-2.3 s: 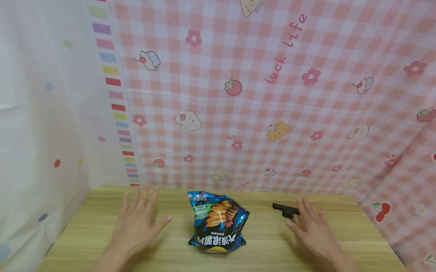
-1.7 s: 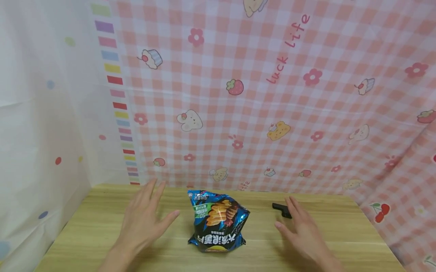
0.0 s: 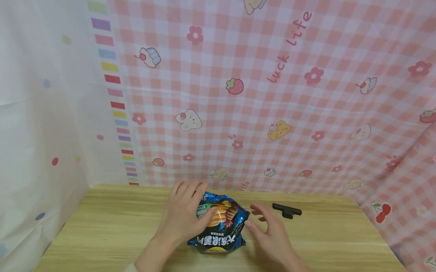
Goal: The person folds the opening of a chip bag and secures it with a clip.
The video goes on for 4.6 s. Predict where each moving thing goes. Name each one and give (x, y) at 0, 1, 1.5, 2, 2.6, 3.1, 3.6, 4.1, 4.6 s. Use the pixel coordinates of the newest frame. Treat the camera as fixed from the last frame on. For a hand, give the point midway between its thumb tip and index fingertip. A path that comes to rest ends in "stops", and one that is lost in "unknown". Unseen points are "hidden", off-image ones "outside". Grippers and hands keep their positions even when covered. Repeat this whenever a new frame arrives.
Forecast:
left hand: (212, 194) (224, 192) (224, 194) (225, 194) (224, 195) (222, 198) (227, 201) (227, 200) (224, 195)

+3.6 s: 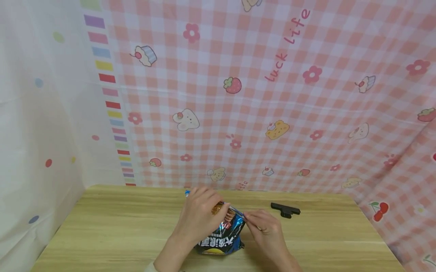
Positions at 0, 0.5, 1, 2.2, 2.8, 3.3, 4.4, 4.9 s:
right hand: (242, 213) (243, 211) (238, 211) (238, 215) (240, 214) (241, 214) (259, 208) (266, 207)

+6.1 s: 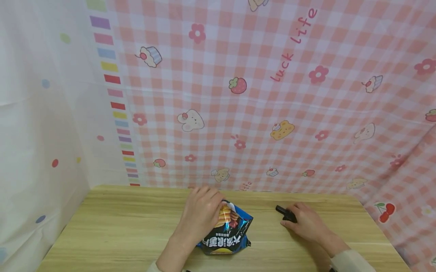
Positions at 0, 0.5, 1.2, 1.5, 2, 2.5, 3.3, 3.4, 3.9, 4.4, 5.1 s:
black bag clip: (288, 214) (290, 214) (294, 213) (294, 213) (288, 208) (282, 205) (270, 204) (266, 204) (255, 209) (249, 209) (240, 207)
right hand: (279, 213) (282, 215) (287, 207) (286, 212) (283, 203) (278, 201) (268, 202) (265, 202) (255, 205) (248, 205) (240, 203)

